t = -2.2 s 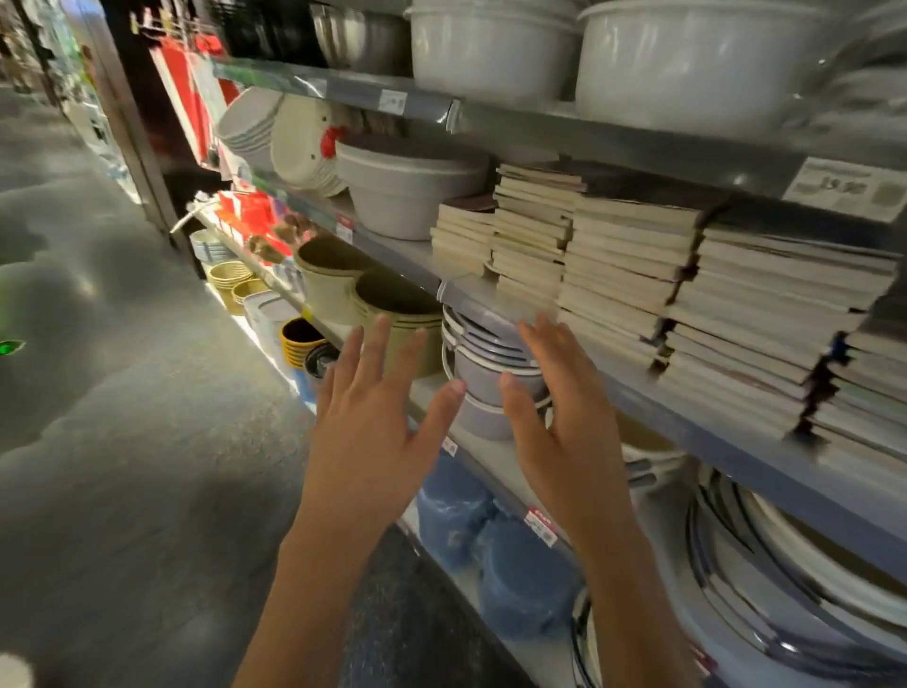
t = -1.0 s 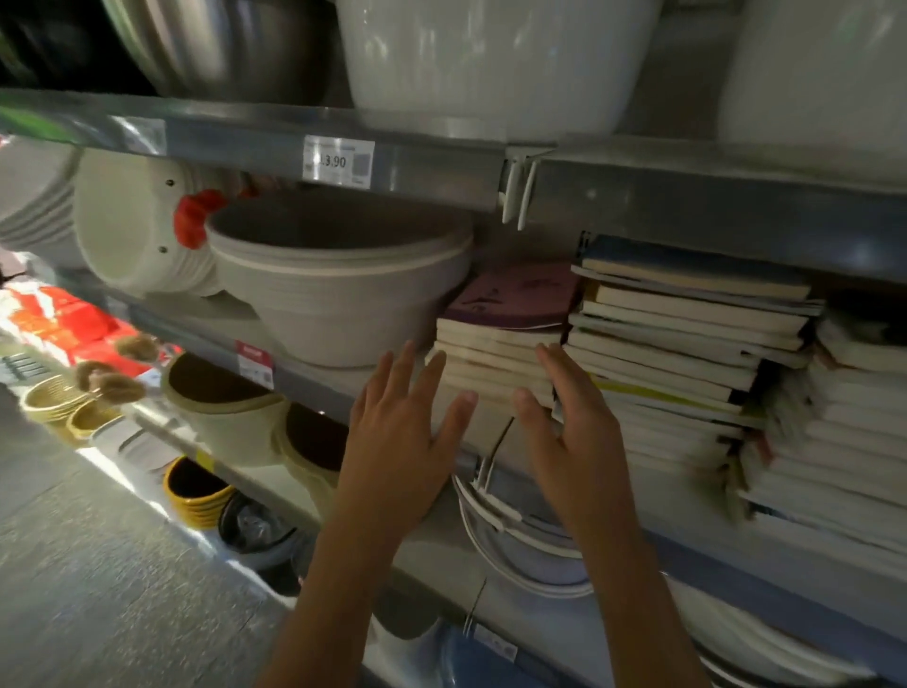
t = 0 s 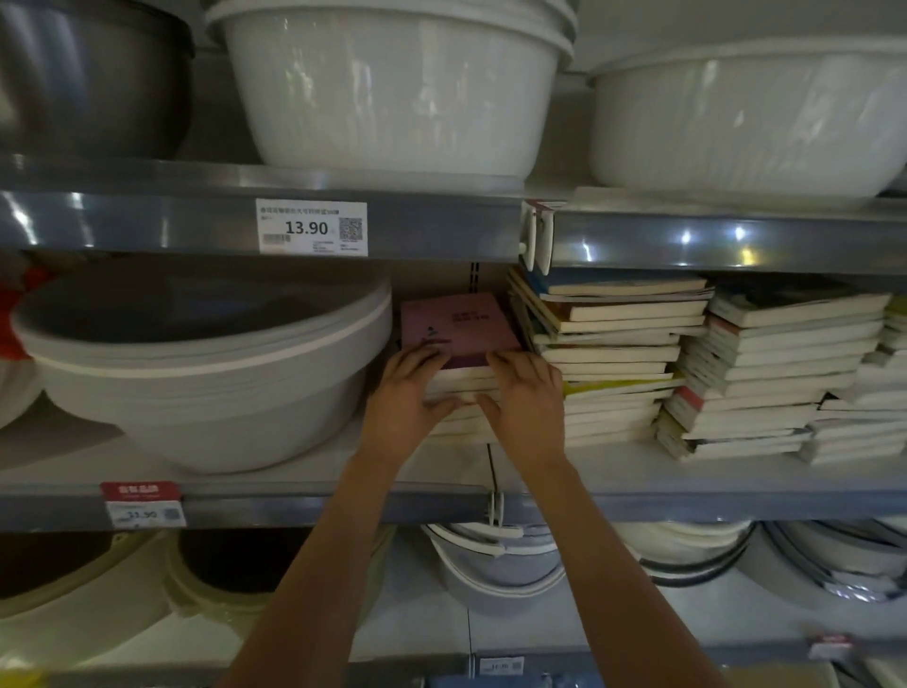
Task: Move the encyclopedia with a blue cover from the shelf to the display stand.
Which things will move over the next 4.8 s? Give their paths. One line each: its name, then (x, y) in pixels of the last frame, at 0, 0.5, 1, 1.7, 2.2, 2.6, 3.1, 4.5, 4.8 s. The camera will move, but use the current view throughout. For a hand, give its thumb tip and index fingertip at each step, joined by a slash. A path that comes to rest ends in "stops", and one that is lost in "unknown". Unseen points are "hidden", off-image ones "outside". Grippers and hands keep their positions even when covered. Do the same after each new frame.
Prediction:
pink book: (458, 328) (455, 332) (456, 332) (456, 335) (454, 343) (462, 388) (456, 442) (375, 535) (363, 534)
blue encyclopedia: hidden hidden hidden hidden hidden (403, 368) (403, 368) (403, 368) (377, 390)
left hand: (464, 399)/(443, 360) (436, 400)/(436, 360) (430, 368)/(411, 344) (432, 370)/(412, 352) (424, 381)/(412, 359) (419, 416)/(410, 396) (429, 460)/(413, 440) (322, 534)/(327, 519) (304, 524)/(322, 516)
right hand: (480, 401)/(495, 358) (475, 400)/(489, 369) (484, 394)/(534, 363) (465, 379)/(525, 356) (490, 376)/(518, 377) (504, 443)/(502, 428) (496, 474)/(497, 442) (431, 391)/(458, 348) (422, 398)/(446, 359)

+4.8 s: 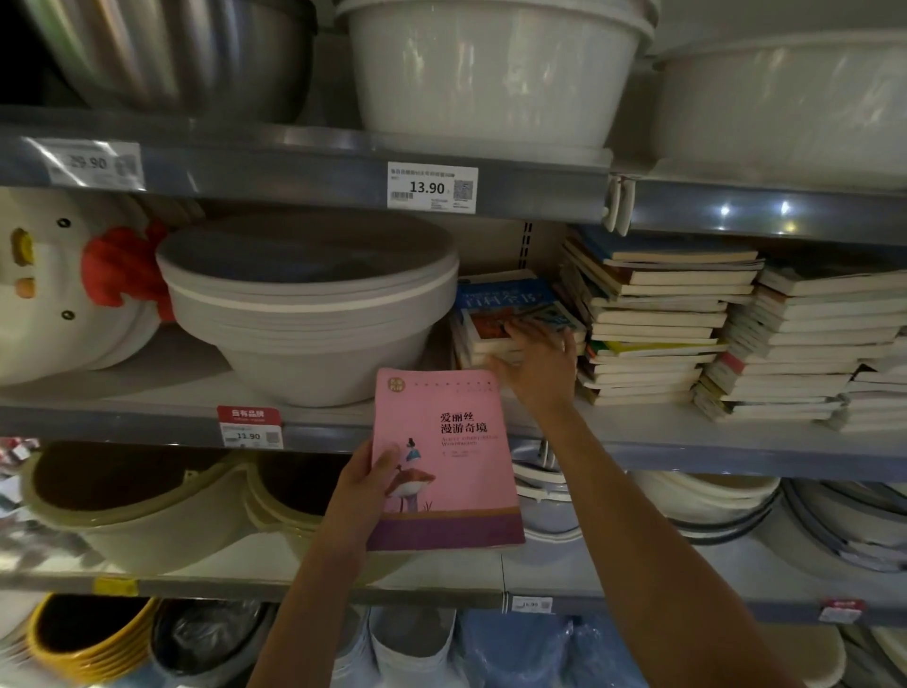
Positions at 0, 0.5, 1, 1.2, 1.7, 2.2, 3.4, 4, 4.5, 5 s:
pink book: (445, 455) (445, 459) (449, 530) (457, 540) (517, 616) hidden hidden hidden hidden hidden
blue encyclopedia: (510, 309) (497, 349) (505, 451) (506, 460) (547, 512) (795, 613) outside outside outside outside
left hand: (397, 444)/(408, 441) (386, 436)/(408, 441) (437, 416)/(464, 431) (449, 441)/(457, 435) (469, 492)/(482, 466) (658, 524)/(659, 515) outside outside outside outside
right hand: (487, 352)/(508, 318) (481, 393)/(503, 370) (458, 504)/(478, 467) (470, 515)/(483, 458) (580, 486)/(571, 489) (759, 613)/(764, 586) unknown

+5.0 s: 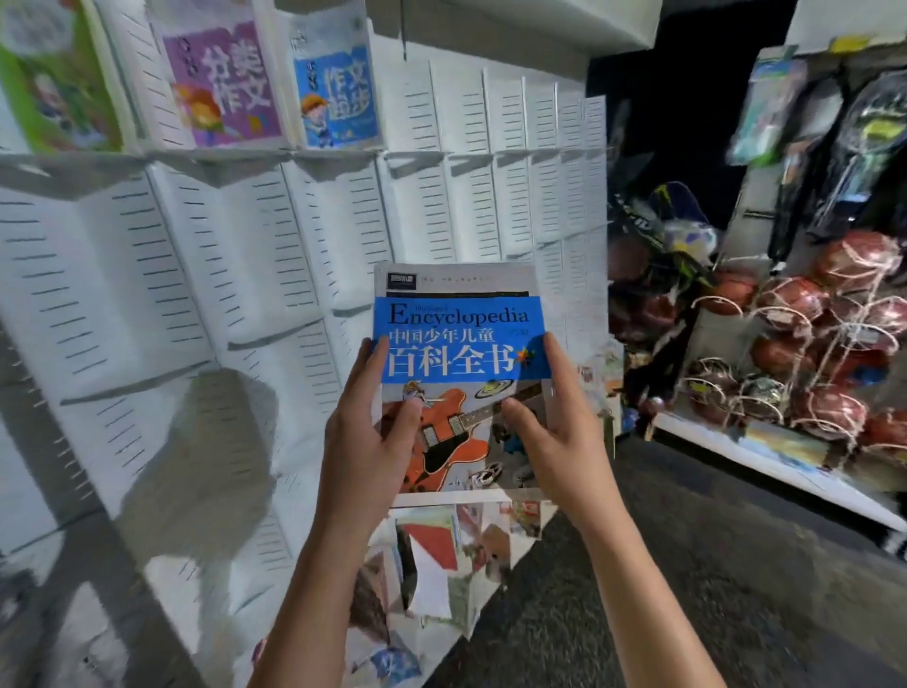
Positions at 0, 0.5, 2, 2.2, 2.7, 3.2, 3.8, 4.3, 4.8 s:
pink book: hidden hidden hidden hidden (465, 66) (460, 73) (461, 98) (461, 98) hidden
blue encyclopedia: (459, 382) (476, 232) (436, 94) (431, 96) (425, 96) (422, 96) stops
left hand: (411, 393)/(382, 332) (452, 230)/(430, 197) (442, 101)/(434, 103) (434, 100)/(435, 113) (436, 96)/(442, 106) (441, 96)/(437, 105) (483, 128)/(456, 118) (508, 204)/(470, 194) (514, 280)/(461, 274)
right hand: (496, 395)/(547, 318) (505, 242)/(527, 194) (456, 107)/(471, 69) (450, 111)/(464, 73) (447, 121)/(456, 86) (443, 132)/(452, 96) (484, 144)/(479, 121) (509, 204)/(495, 189) (511, 270)/(483, 256)

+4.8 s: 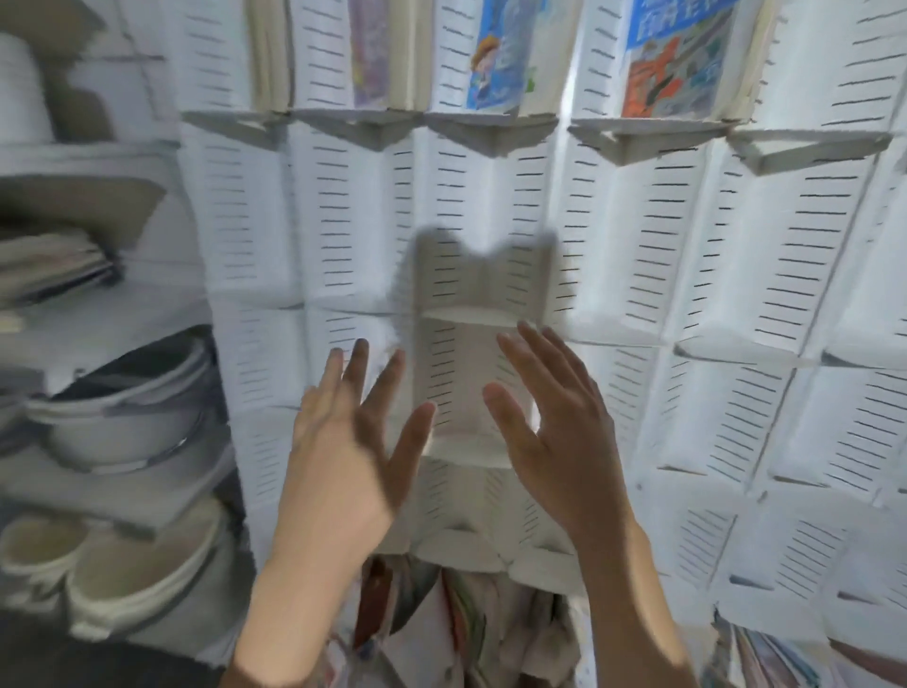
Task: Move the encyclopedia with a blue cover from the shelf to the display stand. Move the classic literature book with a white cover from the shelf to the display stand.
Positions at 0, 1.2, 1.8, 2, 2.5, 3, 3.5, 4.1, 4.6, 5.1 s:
left hand: (425, 400)/(400, 339) outside outside outside outside outside outside outside outside outside
right hand: (488, 379)/(498, 328) outside outside outside outside outside outside outside outside outside

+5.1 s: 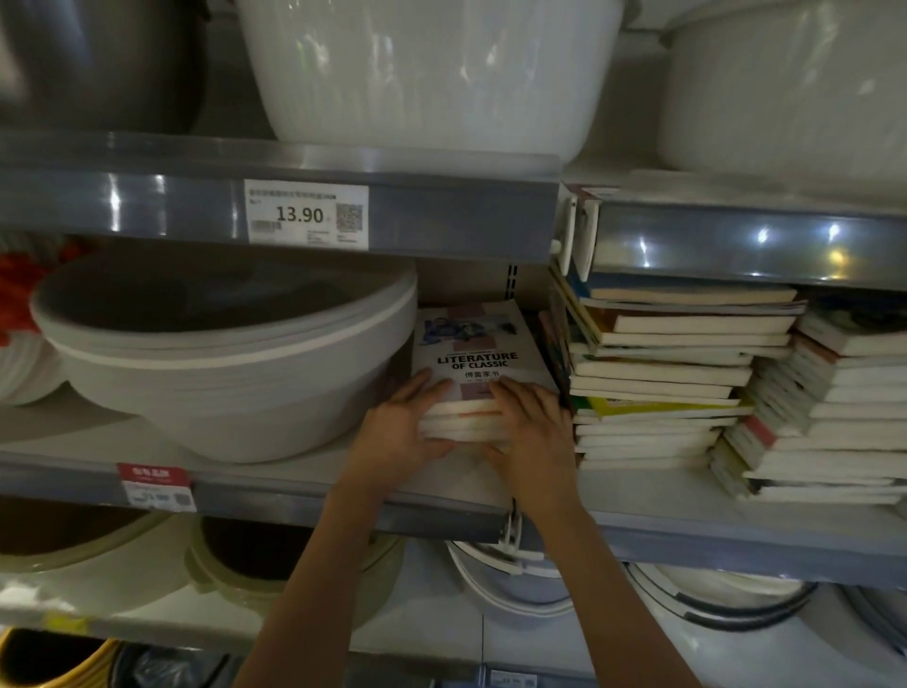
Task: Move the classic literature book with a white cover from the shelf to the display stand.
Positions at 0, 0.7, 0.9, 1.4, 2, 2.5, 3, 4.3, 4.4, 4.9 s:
white classic literature book bundle: (475, 359) (466, 400) (461, 403) (466, 404) (460, 445) (461, 460) (453, 499) hidden hidden hidden
left hand: (451, 442)/(446, 376) (435, 499)/(428, 429) (438, 503)/(432, 425) (439, 443)/(421, 408) (421, 489)/(398, 451) (420, 507)/(402, 462) (395, 572)/(352, 488) unknown
right hand: (481, 450)/(495, 387) (472, 491)/(488, 437) (498, 472)/(532, 423) (517, 448)/(554, 417) (525, 490)/(551, 465) (518, 525)/(535, 463) (490, 579)/(559, 512) unknown

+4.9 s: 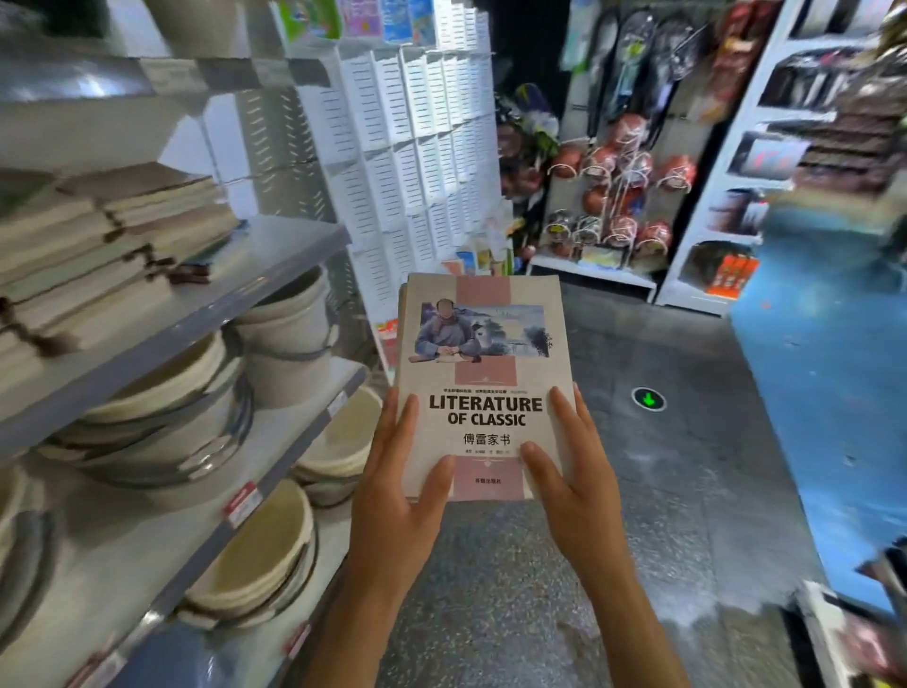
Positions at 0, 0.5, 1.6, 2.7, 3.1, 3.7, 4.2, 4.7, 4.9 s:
white classic literature book bundle: (485, 386) (576, 276) (535, 140) (506, 95) (497, 78) (471, 32) (451, 10) (444, 15) (443, 15)
left hand: (454, 454)/(415, 392) (556, 302)/(532, 271) (529, 157)/(510, 143) (505, 110)/(493, 97) (495, 93)/(486, 78) (469, 51)/(459, 33) (446, 28)/(441, 8) (442, 34)/(426, 16) (439, 30)/(429, 15)
right hand: (524, 446)/(552, 389) (595, 318)/(621, 284) (549, 158)/(556, 138) (516, 108)/(517, 95) (504, 92)/(505, 79) (476, 50)/(481, 34) (456, 27)/(458, 12) (452, 32)/(456, 15) (450, 33)/(455, 17)

